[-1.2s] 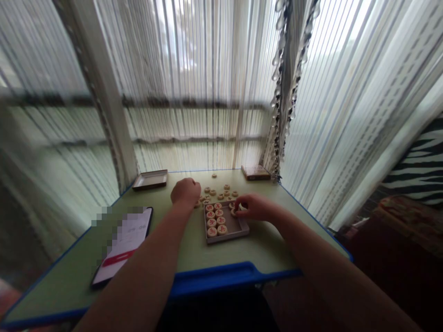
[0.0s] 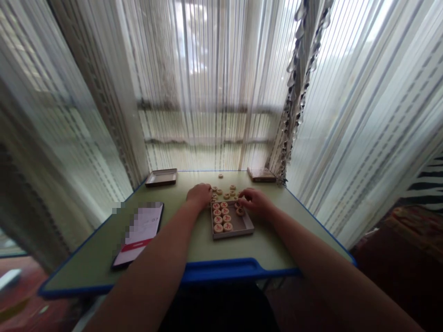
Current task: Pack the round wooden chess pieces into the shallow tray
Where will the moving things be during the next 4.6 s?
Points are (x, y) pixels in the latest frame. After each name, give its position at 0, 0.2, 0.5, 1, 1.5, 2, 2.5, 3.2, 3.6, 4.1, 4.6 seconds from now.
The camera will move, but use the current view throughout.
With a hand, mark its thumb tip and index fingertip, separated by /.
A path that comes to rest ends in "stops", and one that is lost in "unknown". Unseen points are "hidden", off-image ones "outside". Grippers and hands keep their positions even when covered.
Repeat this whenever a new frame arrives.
round wooden chess piece: hidden hidden hidden (216, 190) (229, 189) (237, 193) (241, 193) (241, 191) (239, 193) (239, 202) (239, 203)
left hand: (213, 189)/(211, 191) (215, 189)/(212, 191) (214, 190)/(212, 190) (216, 192)/(213, 191) (229, 189)/(227, 177) (238, 190)/(235, 182) (240, 192)/(240, 192) (240, 191)/(241, 190) (233, 182)/(233, 180) (225, 177)/(226, 183) (226, 179)/(227, 184)
right hand: (240, 200)/(239, 199) (239, 198)/(239, 198) (238, 198)/(239, 198) (239, 197)/(240, 197) (239, 200)/(236, 192) (238, 199)/(237, 193) (239, 199)/(243, 193) (241, 197)/(242, 190) (239, 198)/(241, 194) (238, 206)/(241, 202) (238, 206)/(239, 203)

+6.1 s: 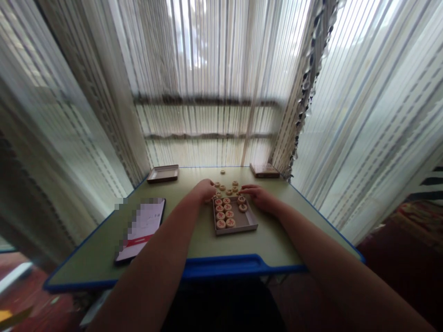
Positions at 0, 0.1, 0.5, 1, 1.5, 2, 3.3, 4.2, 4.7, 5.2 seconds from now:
round wooden chess piece: hidden hidden hidden hidden (211, 192) (216, 188) (238, 187) (240, 185) (241, 187) (241, 203)
left hand: (215, 191)/(214, 186) (212, 196)/(214, 187) (206, 204)/(208, 192) (212, 202)/(207, 193) (214, 196)/(207, 188) (212, 190)/(217, 186) (239, 192)/(237, 183) (240, 191)/(239, 182) (242, 190)/(242, 184) (239, 184)/(237, 184)
right hand: (253, 196)/(238, 193) (254, 197)/(237, 194) (253, 198)/(238, 192) (253, 197)/(238, 190) (252, 196)/(241, 190) (253, 194)/(242, 188) (241, 191)/(239, 187) (241, 190)/(239, 186) (243, 192)/(241, 186) (244, 209)/(242, 203)

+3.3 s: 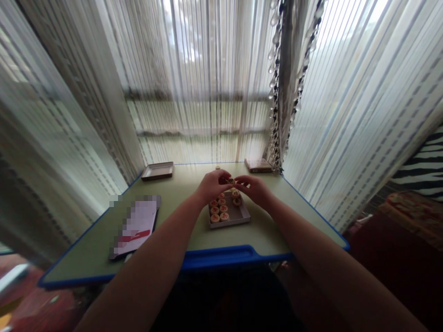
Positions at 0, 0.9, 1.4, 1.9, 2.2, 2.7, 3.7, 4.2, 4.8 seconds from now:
round wooden chess piece: (233, 182) (234, 180) (235, 181) (235, 197) (236, 199) stops
left hand: (233, 186)/(231, 178) (234, 186)/(233, 177) (236, 184)/(236, 179) (233, 179)/(231, 179) (231, 177)/(230, 178) (203, 171)/(204, 171) (215, 174)/(217, 182) (213, 182)/(216, 184) (211, 185)/(210, 182)
right hand: (235, 186)/(234, 182) (235, 185)/(233, 181) (236, 186)/(235, 181) (238, 203)/(236, 197) (238, 204)/(238, 199) (237, 204)/(235, 198) (244, 184)/(241, 180) stops

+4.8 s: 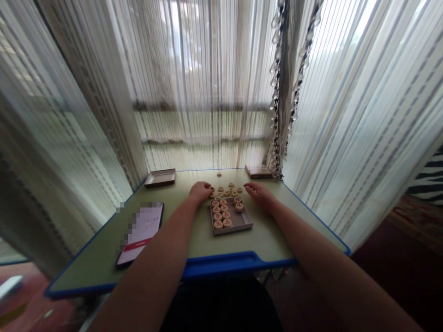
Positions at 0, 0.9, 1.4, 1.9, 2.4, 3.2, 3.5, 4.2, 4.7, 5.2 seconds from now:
round wooden chess piece: (211, 189) (234, 186) (238, 186) (237, 188) (241, 217) (240, 219) (239, 217) (235, 217) (238, 217) (240, 215)
left hand: (213, 191)/(212, 188) (236, 187)/(233, 183) (235, 184)/(233, 187) (238, 187)/(237, 189) (234, 185)/(230, 191) stops
right hand: (246, 187)/(243, 187) (239, 193)/(237, 185) (240, 191)/(241, 186) (238, 193)/(239, 188) (239, 222)/(239, 217) (246, 223)/(239, 223) (245, 221)/(239, 218) (235, 234)/(230, 218) (236, 232)/(232, 220) (237, 233)/(236, 221)

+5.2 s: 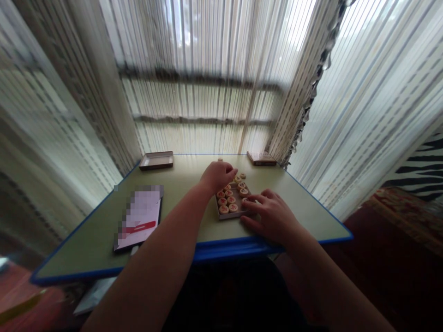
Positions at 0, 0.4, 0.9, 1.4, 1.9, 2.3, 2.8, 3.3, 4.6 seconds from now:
round wooden chess piece: hidden hidden hidden hidden hidden (244, 174) (253, 181) (254, 180) (248, 198)
left hand: (237, 170)/(232, 178) (237, 170)/(232, 178) (237, 170)/(231, 178) (236, 173)/(232, 179) (219, 171)/(222, 170) (219, 169)/(224, 172) (221, 179)/(226, 178) (223, 171)/(228, 177) (227, 174)/(226, 179)
right hand: (244, 218)/(242, 207) (246, 213)/(248, 202) (245, 212)/(246, 204) (247, 205)/(248, 199) (251, 183)/(245, 182) (247, 174)/(240, 174) (253, 180)/(246, 181) (248, 183)/(247, 182) (249, 201)/(250, 201)

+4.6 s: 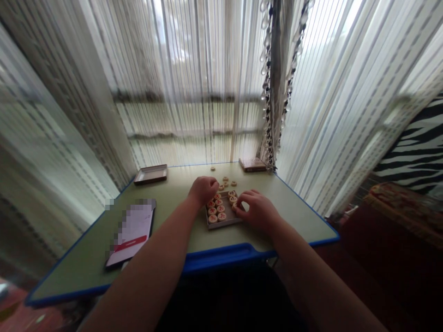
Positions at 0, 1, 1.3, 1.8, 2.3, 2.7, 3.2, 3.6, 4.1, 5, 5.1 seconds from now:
round wooden chess piece: hidden hidden hidden hidden (210, 187) (210, 184) (235, 189) (237, 192) (239, 191) (236, 212) (236, 212)
right hand: (237, 208)/(238, 209) (236, 206)/(236, 205) (237, 204)/(236, 204) (239, 201)/(236, 203) (239, 201)/(236, 203) (238, 202)/(237, 203) (238, 199)/(237, 192) (239, 197)/(238, 194) (240, 197)/(239, 192) (236, 217)/(234, 210) (236, 217)/(234, 210)

